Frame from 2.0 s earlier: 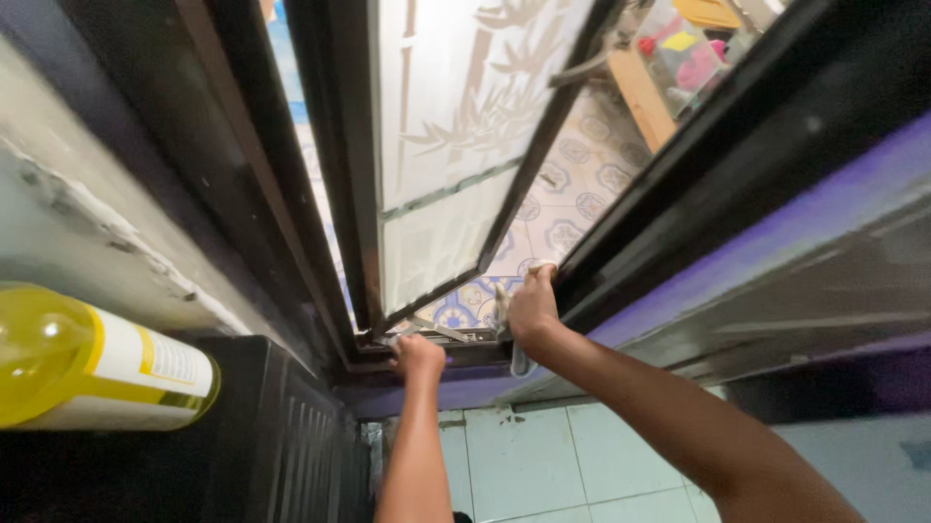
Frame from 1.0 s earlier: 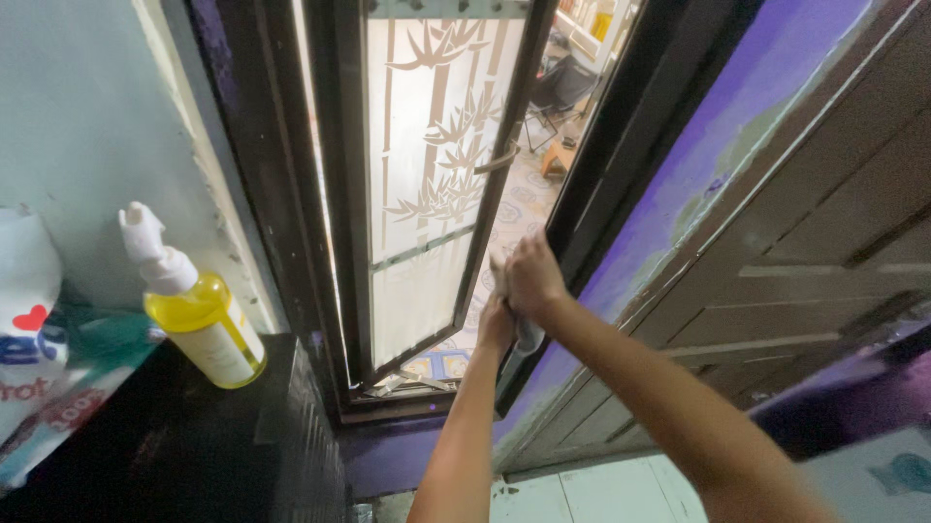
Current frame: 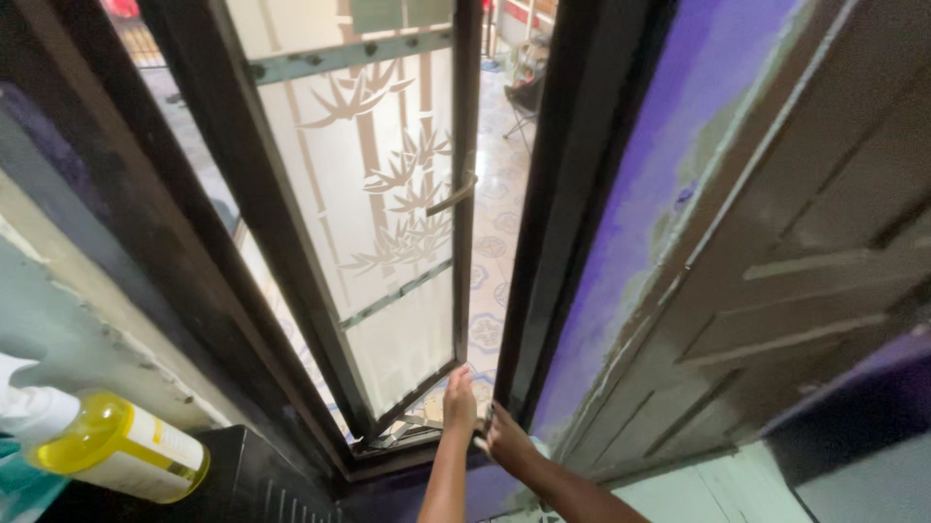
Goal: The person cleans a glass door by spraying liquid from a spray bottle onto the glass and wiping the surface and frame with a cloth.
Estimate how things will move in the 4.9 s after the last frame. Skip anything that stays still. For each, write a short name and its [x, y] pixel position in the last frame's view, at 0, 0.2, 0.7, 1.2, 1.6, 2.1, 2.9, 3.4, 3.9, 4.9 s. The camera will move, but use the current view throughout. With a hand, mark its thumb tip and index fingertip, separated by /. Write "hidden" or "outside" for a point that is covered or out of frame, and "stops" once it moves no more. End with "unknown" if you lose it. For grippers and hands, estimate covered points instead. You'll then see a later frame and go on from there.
pale blue-gray cloth: [486, 433] [493, 415] [530, 326] [559, 136] outside hidden outside [497, 277] [545, 89] outside
left hand: [465, 374]/[466, 365] [481, 364]/[496, 358] [482, 301]/[498, 286] [489, 215]/[510, 197] [497, 136]/[533, 125] [548, 69]/[552, 49] [538, 196]/[538, 181] [496, 322]/[496, 293] [460, 234]/[467, 206] [465, 219]/[511, 204]
right hand: [477, 442]/[492, 427] [490, 422]/[495, 407] [522, 299]/[536, 291] [556, 96]/[543, 2] outside unknown

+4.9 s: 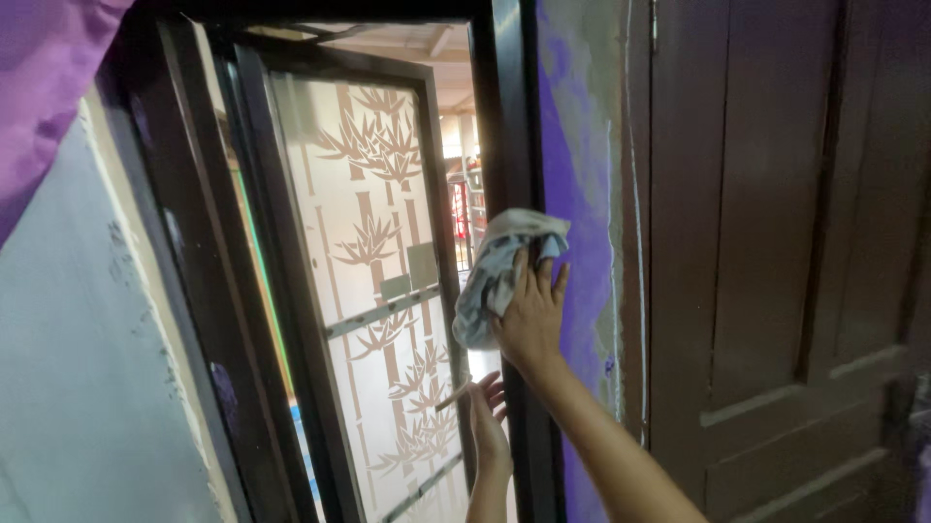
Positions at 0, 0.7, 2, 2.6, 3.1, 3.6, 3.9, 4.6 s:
pale blue-gray cloth: [498, 270] [479, 91] [521, 378] outside outside outside outside outside
left hand: [470, 384]/[496, 371] [483, 282]/[487, 270] [493, 421]/[505, 418] outside outside outside outside outside
right hand: [486, 309]/[530, 250] [460, 131]/[515, 57] [512, 415]/[547, 368] outside outside outside outside outside

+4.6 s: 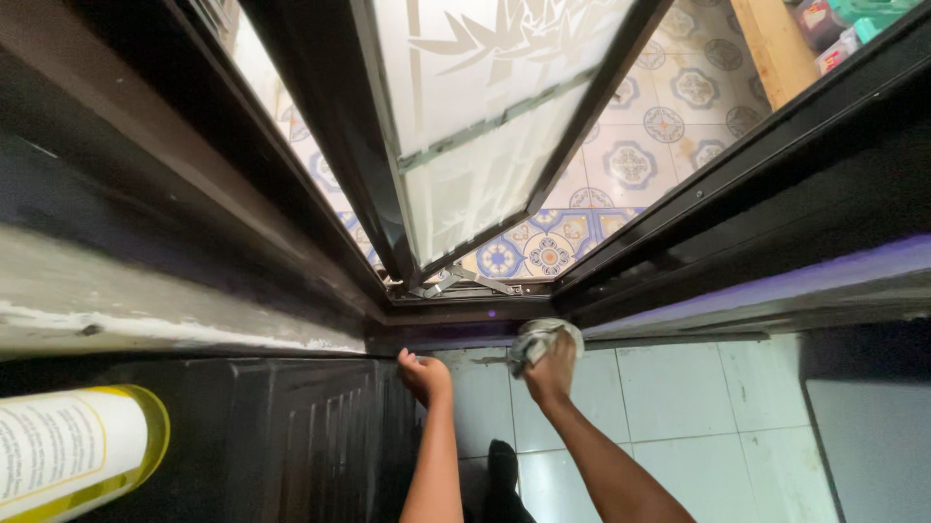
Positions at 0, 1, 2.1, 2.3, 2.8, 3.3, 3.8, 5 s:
pale blue-gray cloth: [540, 343] [509, 342] [468, 323] [468, 335] [442, 313] [454, 302] [442, 303] [451, 311]
left hand: [419, 359]/[404, 348] [432, 356]/[402, 332] [419, 348]/[402, 330] [441, 348]/[422, 327] [434, 316]/[432, 313] [421, 350]/[389, 338] [421, 345]/[400, 330] [423, 340]/[403, 325]
right hand: [524, 358]/[549, 333] [525, 350]/[527, 324] [477, 337]/[462, 312] [477, 311]/[470, 301] [464, 328]/[463, 286] [449, 318]/[443, 298] [439, 327]/[430, 310] [396, 344]/[408, 331]

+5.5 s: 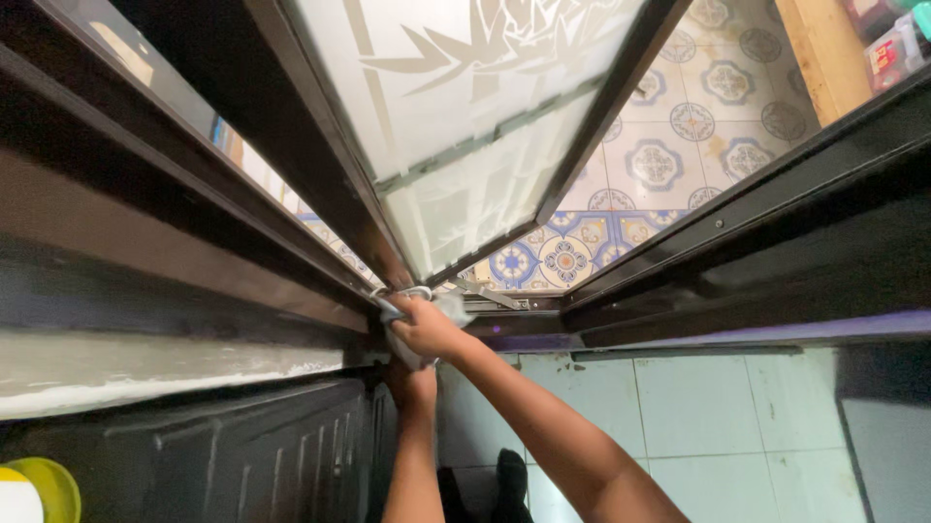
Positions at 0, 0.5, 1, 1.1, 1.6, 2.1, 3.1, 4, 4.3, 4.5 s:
pale blue-gray cloth: [425, 311] [443, 303] [440, 291] [465, 283] [480, 267] [492, 263] [488, 257] [515, 215] [503, 242] [528, 207]
left hand: [425, 344]/[407, 327] [417, 336]/[402, 316] [415, 332]/[390, 320] [423, 337]/[392, 327] [418, 332]/[392, 320] [433, 329]/[389, 323] stops
right hand: [397, 325]/[383, 300] [450, 323]/[439, 302] [441, 311]/[449, 291] [465, 290]/[470, 267] [485, 271]/[492, 248] [501, 248]/[511, 223] [494, 262]/[500, 236] [516, 219]/[537, 193] [501, 250]/[522, 223] [520, 217]/[542, 198]

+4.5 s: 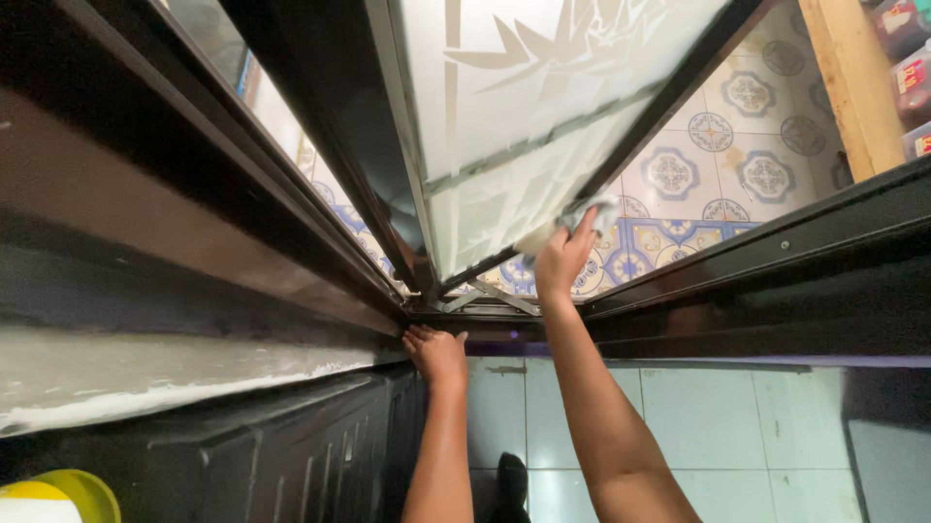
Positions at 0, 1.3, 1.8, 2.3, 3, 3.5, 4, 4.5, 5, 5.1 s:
pale blue-gray cloth: [569, 225] [557, 236] [667, 156] [774, 61] hidden hidden hidden outside outside [309, 498]
yellow spray bottle: [55, 500] [55, 500] [55, 500] [55, 500] [55, 500] [55, 500] [55, 500] [55, 500] [55, 500] outside
left hand: [466, 334]/[418, 326] [461, 341]/[415, 330] [455, 349]/[411, 338] [434, 380]/[413, 376] [571, 365]/[549, 316] [907, 318]/[865, 140] unknown
right hand: [560, 235]/[583, 216] [503, 245]/[519, 222] [555, 192]/[565, 181] [634, 111]/[665, 60] unknown

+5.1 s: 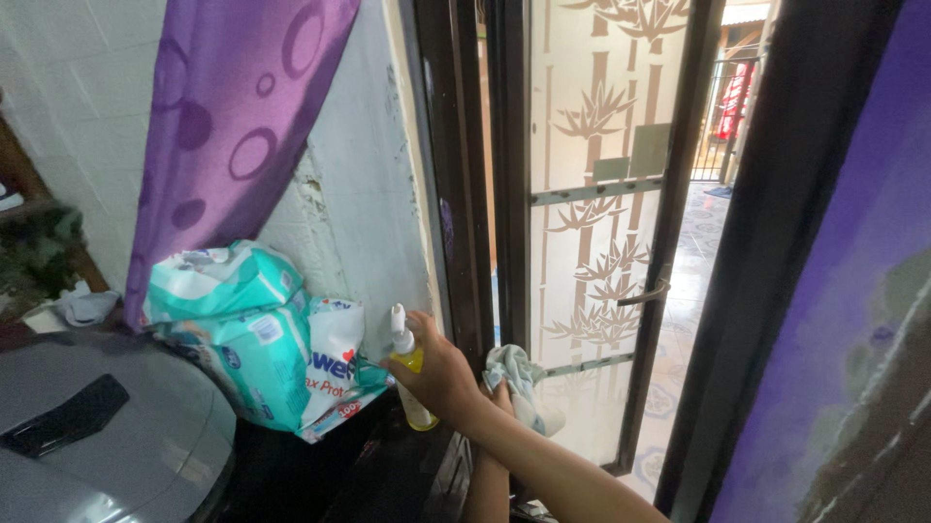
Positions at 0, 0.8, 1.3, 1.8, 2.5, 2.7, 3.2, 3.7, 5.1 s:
pale blue-gray cloth: [518, 382] [556, 351] [565, 318] [553, 315] [536, 310] [535, 310] [531, 307] [546, 313] [537, 321]
yellow spray bottle: [412, 378] [616, 272] [658, 170] [654, 143] [612, 100] [615, 88] [668, 67] [706, 109] [645, 44]
left hand: [500, 376]/[496, 375] [540, 340]/[536, 334] [552, 307]/[543, 300] [541, 309]/[529, 298] [524, 304]/[513, 292] [523, 304]/[515, 292] [523, 304]/[516, 292] [535, 307]/[529, 293] [523, 312]/[516, 298]
right hand: [384, 367]/[410, 316] [612, 210]/[622, 207] [674, 86]/[686, 73] [664, 58]/[679, 56] outside outside outside [751, 5]/[771, 1] outside

